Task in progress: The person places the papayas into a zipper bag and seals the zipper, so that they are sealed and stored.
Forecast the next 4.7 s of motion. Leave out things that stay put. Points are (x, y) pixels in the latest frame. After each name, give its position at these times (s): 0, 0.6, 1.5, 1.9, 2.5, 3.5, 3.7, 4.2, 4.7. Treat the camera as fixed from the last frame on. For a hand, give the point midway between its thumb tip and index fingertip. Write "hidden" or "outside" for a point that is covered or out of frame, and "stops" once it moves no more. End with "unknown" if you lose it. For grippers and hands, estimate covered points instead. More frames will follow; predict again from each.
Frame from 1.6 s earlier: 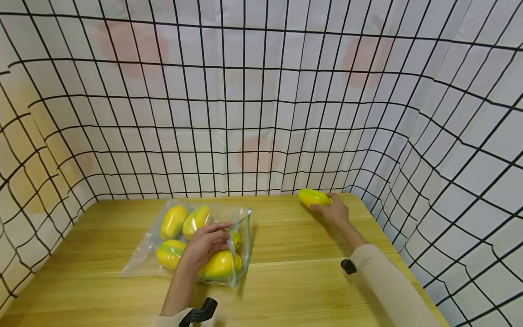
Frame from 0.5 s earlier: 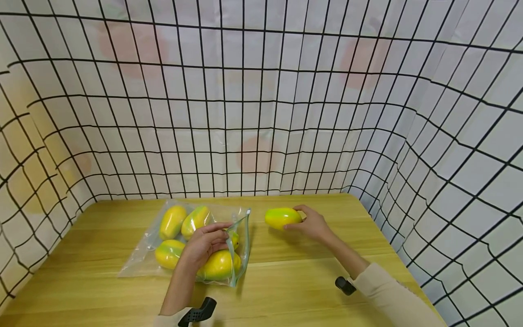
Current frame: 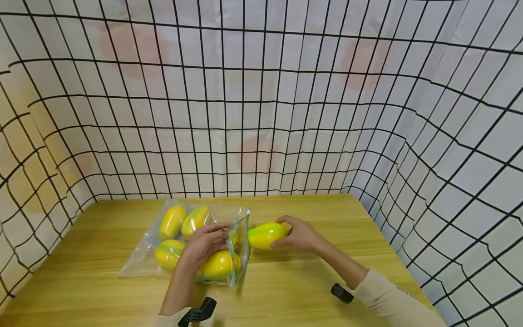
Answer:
yellow-green papaya: (268, 236) (261, 248) (258, 252) (256, 253) (254, 255) (251, 257) (249, 257) (246, 262) (243, 265)
right hand: (277, 234) (270, 245) (268, 249) (266, 250) (263, 253) (259, 255) (259, 255) (257, 262) (256, 263)

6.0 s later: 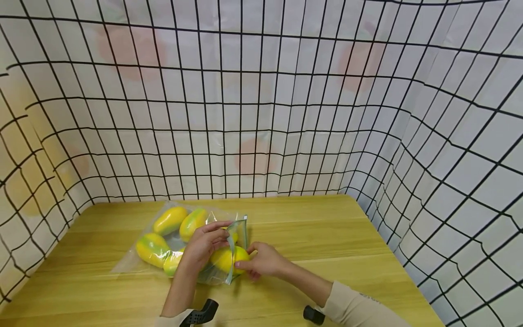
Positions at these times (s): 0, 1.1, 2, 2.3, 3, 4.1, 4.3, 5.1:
yellow-green papaya: (230, 259) (220, 254) stops
left hand: (234, 227) (235, 227) (236, 228) (238, 228) (249, 234) (254, 208) (254, 213) (255, 214)
right hand: (243, 260) (235, 252) (245, 245) (253, 241) (262, 239) (270, 227) (268, 228) (257, 218)

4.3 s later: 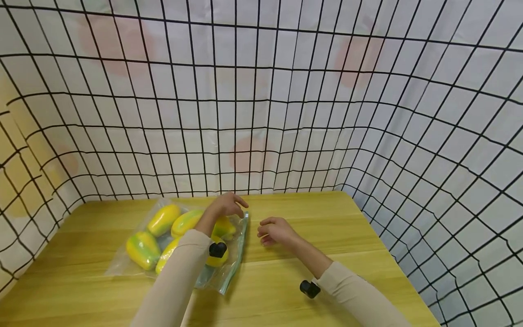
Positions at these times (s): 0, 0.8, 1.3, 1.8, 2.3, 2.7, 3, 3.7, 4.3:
left hand: (249, 211) (250, 212) (248, 212) (248, 212) (245, 206) (242, 204) (238, 199) (232, 194) (233, 194)
right hand: (263, 226) (253, 216) (249, 215) (249, 216) (247, 221) (246, 233) (247, 247) (253, 279) (252, 282)

